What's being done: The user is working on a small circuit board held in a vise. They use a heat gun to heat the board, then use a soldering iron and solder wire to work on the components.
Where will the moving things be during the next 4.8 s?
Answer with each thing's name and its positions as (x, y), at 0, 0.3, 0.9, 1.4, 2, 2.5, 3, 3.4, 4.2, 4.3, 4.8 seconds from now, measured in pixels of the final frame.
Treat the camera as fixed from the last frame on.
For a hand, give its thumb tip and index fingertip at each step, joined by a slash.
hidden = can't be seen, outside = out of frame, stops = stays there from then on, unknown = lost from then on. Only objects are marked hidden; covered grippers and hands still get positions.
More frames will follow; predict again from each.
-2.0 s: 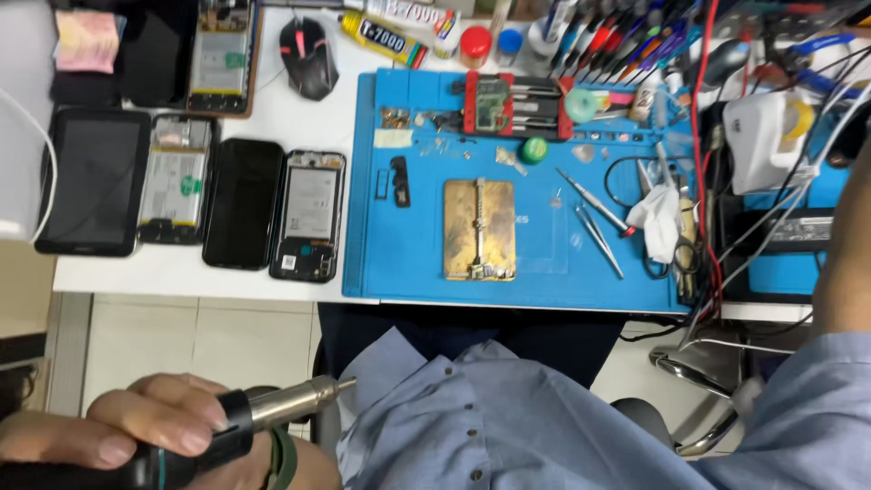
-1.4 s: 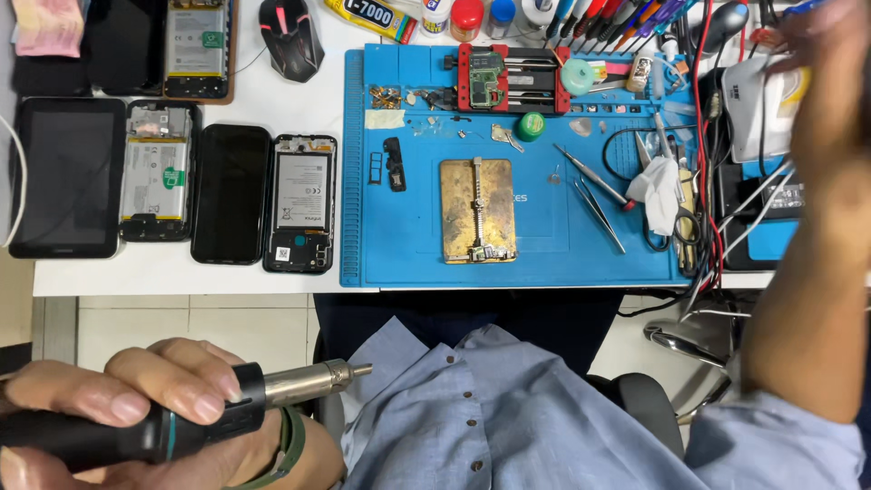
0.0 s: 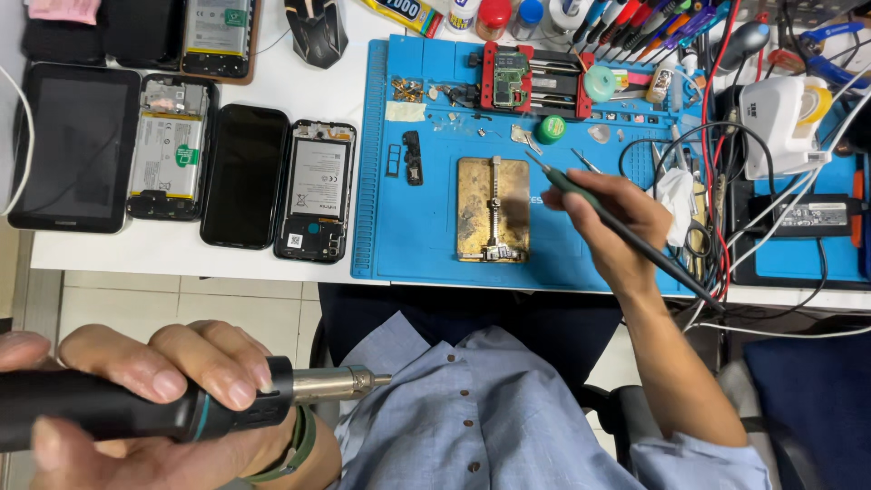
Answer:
black heat gun with metal nozzle: (204, 406) (306, 333) (580, 138) (610, 128) (592, 132) (593, 133) (587, 130) (605, 133) (587, 123) stops
green-handled soldering iron: (606, 218) (663, 322) (583, 319) (570, 308) (568, 312) (568, 311) (616, 288) (660, 247) (651, 222) stops
left hand: (42, 432)/(53, 359) (218, 328)/(262, 312) (618, 147)/(598, 99) (631, 134)/(613, 77) (610, 149)/(591, 95) (612, 147)/(592, 89) (608, 141)/(586, 81) (616, 149)/(593, 86) (608, 137)/(587, 81) (608, 139)/(587, 82) (610, 143)/(591, 89)
right hand: (569, 201)/(571, 176) (631, 318)/(649, 266) (549, 286)/(569, 308) (537, 280)/(544, 266) (536, 283)/(541, 276) (536, 284)/(539, 274) (568, 280)/(584, 261) (593, 262)/(624, 293) (568, 248)/(582, 254) (568, 246)/(583, 254) (570, 248)/(595, 265)

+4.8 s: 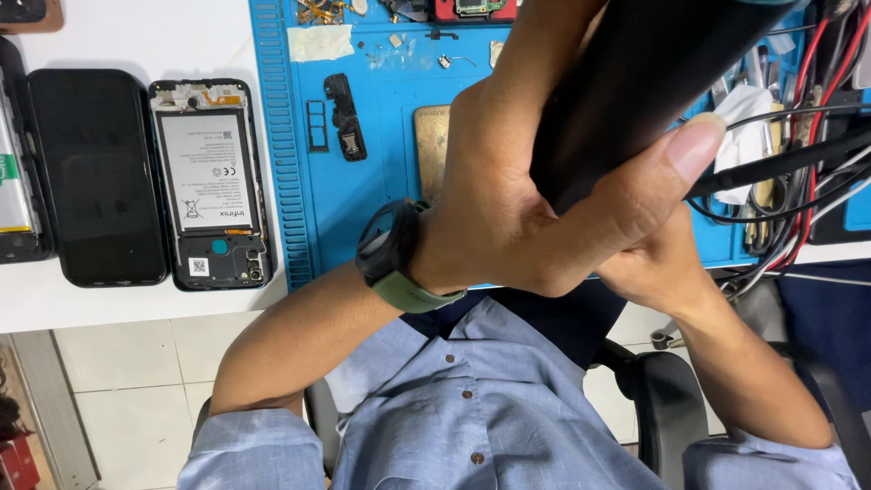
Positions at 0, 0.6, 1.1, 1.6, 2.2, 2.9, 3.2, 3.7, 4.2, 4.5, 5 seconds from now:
black heat gun with metal nozzle: (640, 88) (658, 107) (620, 101) (633, 110) (657, 115) (663, 117) (666, 112) (613, 100) (635, 92) (607, 91) (612, 89)
green-handled soldering iron: (713, 184) (611, 329) (600, 336) (598, 339) (576, 351) (562, 345) (565, 344) (580, 336) (670, 230) (689, 172) (694, 168)
left hand: (689, 131)/(649, 1) (710, 156)/(680, 32) (708, 145)/(679, 28) (699, 146)/(675, 37) (718, 168)/(699, 64) (708, 166)/(698, 65) (705, 166)/(700, 56) (699, 135)/(661, 36) (699, 146)/(676, 8) (688, 127)/(648, 35) (695, 125)/(650, 28)
right hand: (587, 228)/(622, 249) (568, 296)/(566, 281) (557, 297)/(558, 279) (558, 301)/(562, 278) (544, 314)/(551, 298) (531, 303)/(542, 291) (533, 305)/(540, 291) (548, 298)/(554, 281) (588, 243)/(595, 227) (576, 225)/(573, 164) (580, 215)/(591, 193)

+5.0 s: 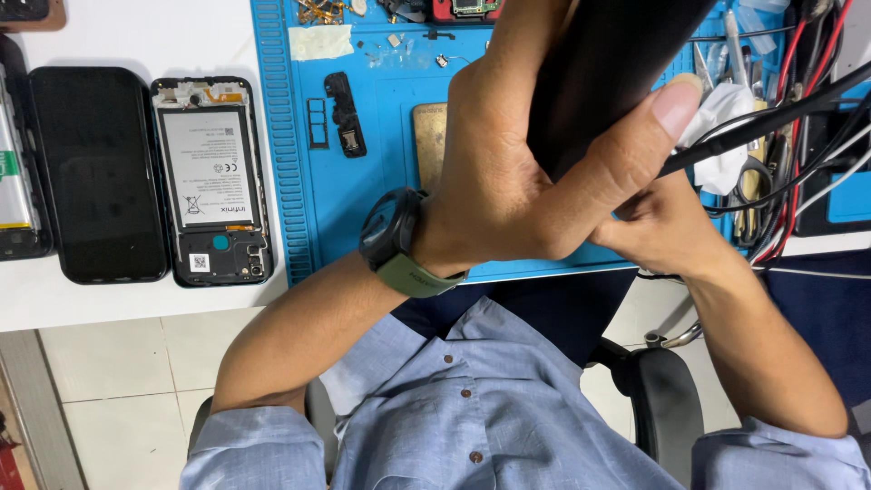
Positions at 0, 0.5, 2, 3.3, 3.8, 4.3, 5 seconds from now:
black heat gun with metal nozzle: (606, 71) (610, 71) (628, 88) (622, 75) (625, 64) (622, 68) (160, 378)
green-handled soldering iron: (683, 159) (689, 160) (572, 326) (652, 247) (672, 195) (680, 186) (634, 289)
left hand: (683, 102)/(640, 14) (677, 104)/(648, 2) (689, 133)/(663, 20) (686, 116)/(655, 16) (682, 115)/outside (679, 118)/outside (151, 479)/(108, 411)
right hand: (575, 208)/(585, 186) (577, 208)/(591, 178) (536, 296)/(550, 280) (575, 248)/(597, 253) (566, 235)/(583, 194) (585, 223)/(593, 208) (581, 273)/(572, 247)

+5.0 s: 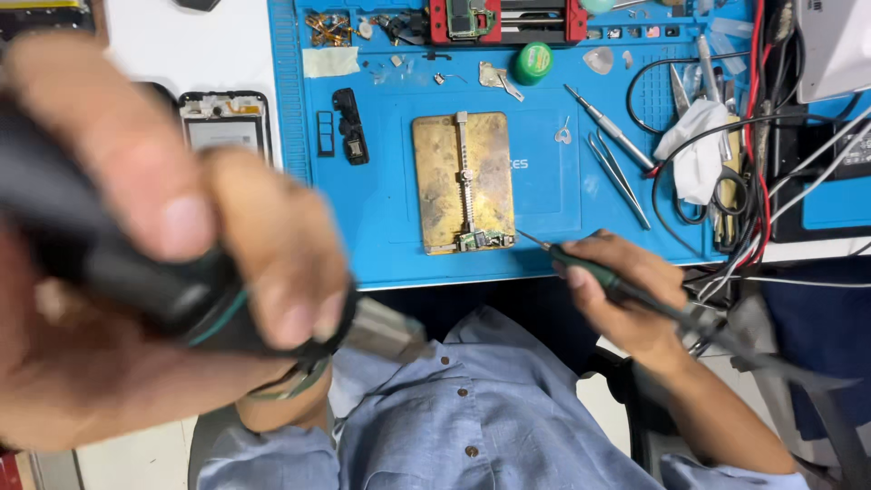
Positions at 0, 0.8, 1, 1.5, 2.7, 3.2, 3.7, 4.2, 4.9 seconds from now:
black heat gun with metal nozzle: (191, 293) outside outside outside hidden hidden hidden hidden hidden
green-handled soldering iron: (612, 283) (574, 355) (623, 363) (574, 350) (657, 282) (657, 288) (658, 281) (658, 295) (668, 293)
small round spool of solder wick: (599, 3) (599, 3) (599, 3) (599, 3) (599, 3) (599, 3) (599, 3) (599, 3) (523, 207)
left hand: (179, 371)/(153, 308) outside outside outside unknown
right hand: (563, 268)/(556, 245) (530, 320)/(528, 302) (587, 329)/(593, 314) (549, 317)/(551, 297) (637, 262)/(635, 242) (642, 269)/(641, 245) (639, 267)/(641, 244) (643, 269)/(638, 256) (651, 263)/(646, 244)

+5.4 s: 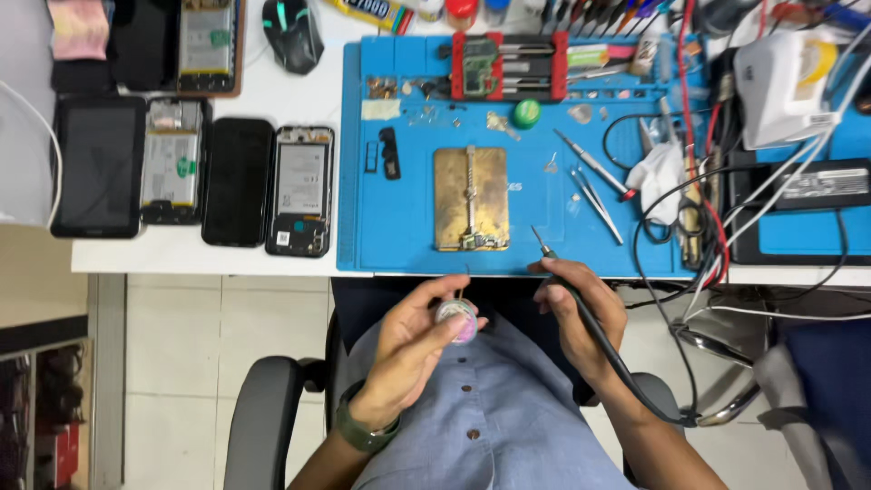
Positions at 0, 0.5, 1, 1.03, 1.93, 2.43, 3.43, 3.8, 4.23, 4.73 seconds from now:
green-handled soldering iron: (574, 297) (531, 295) (531, 288) (531, 287) (648, 227) (709, 196) outside outside (844, 308) (836, 306)
small round spool of solder wick: (456, 321) (431, 310) (433, 299) (433, 299) (462, 291) (502, 284) hidden hidden hidden hidden
black-handled scissors: (670, 211) (670, 211) (670, 211) (670, 211) (670, 211) (694, 217) (759, 233) (794, 230) (774, 244) (763, 247)
crumpled white tissue: (659, 180) (659, 180) (659, 180) (659, 180) (659, 180) (659, 180) (643, 199) outside hidden hidden
left hand: (462, 319)/(465, 282) (466, 297)/(464, 290) (471, 281)/(465, 270) (471, 282)/(466, 271) (504, 272)/(503, 275) (544, 267)/(543, 273) (624, 238)/(656, 243) outside outside outside
right hand: (554, 288)/(544, 267) (496, 289)/(503, 262) (491, 275)/(498, 255) (492, 274)/(499, 254) unknown

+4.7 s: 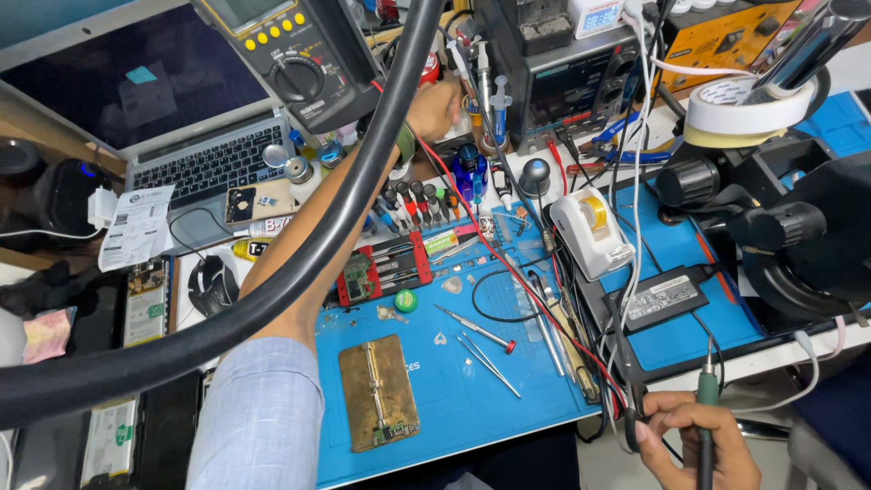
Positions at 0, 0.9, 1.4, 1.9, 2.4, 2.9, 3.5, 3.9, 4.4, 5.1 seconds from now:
green-handled soldering iron: (708, 415) outside (507, 489) (512, 475) (527, 465) (539, 421) (560, 335) (566, 346) (458, 468) (439, 462)
small round spool of solder wick: hidden (320, 388) (364, 488) (367, 473) (385, 445) (400, 434) outside outside outside (358, 473)
black-handled scissors: (626, 370) (468, 489) (459, 482) (456, 471) (468, 450) (479, 405) (524, 334) (527, 339) stops
left hand: (449, 119)/(452, 116) (338, 356)/(348, 357) (403, 472)/(403, 472) (410, 466)/(405, 469) (425, 435)/(418, 439) (411, 399)/(411, 408) outside outside outside (377, 438)/(375, 445)
right hand: (640, 431)/(665, 426) outside outside/(492, 489) outside/(497, 483) outside/(511, 469) (508, 450)/(521, 420) (550, 355)/(554, 355) (548, 376)/(551, 367) outside/(442, 480) (428, 464)/(430, 432)

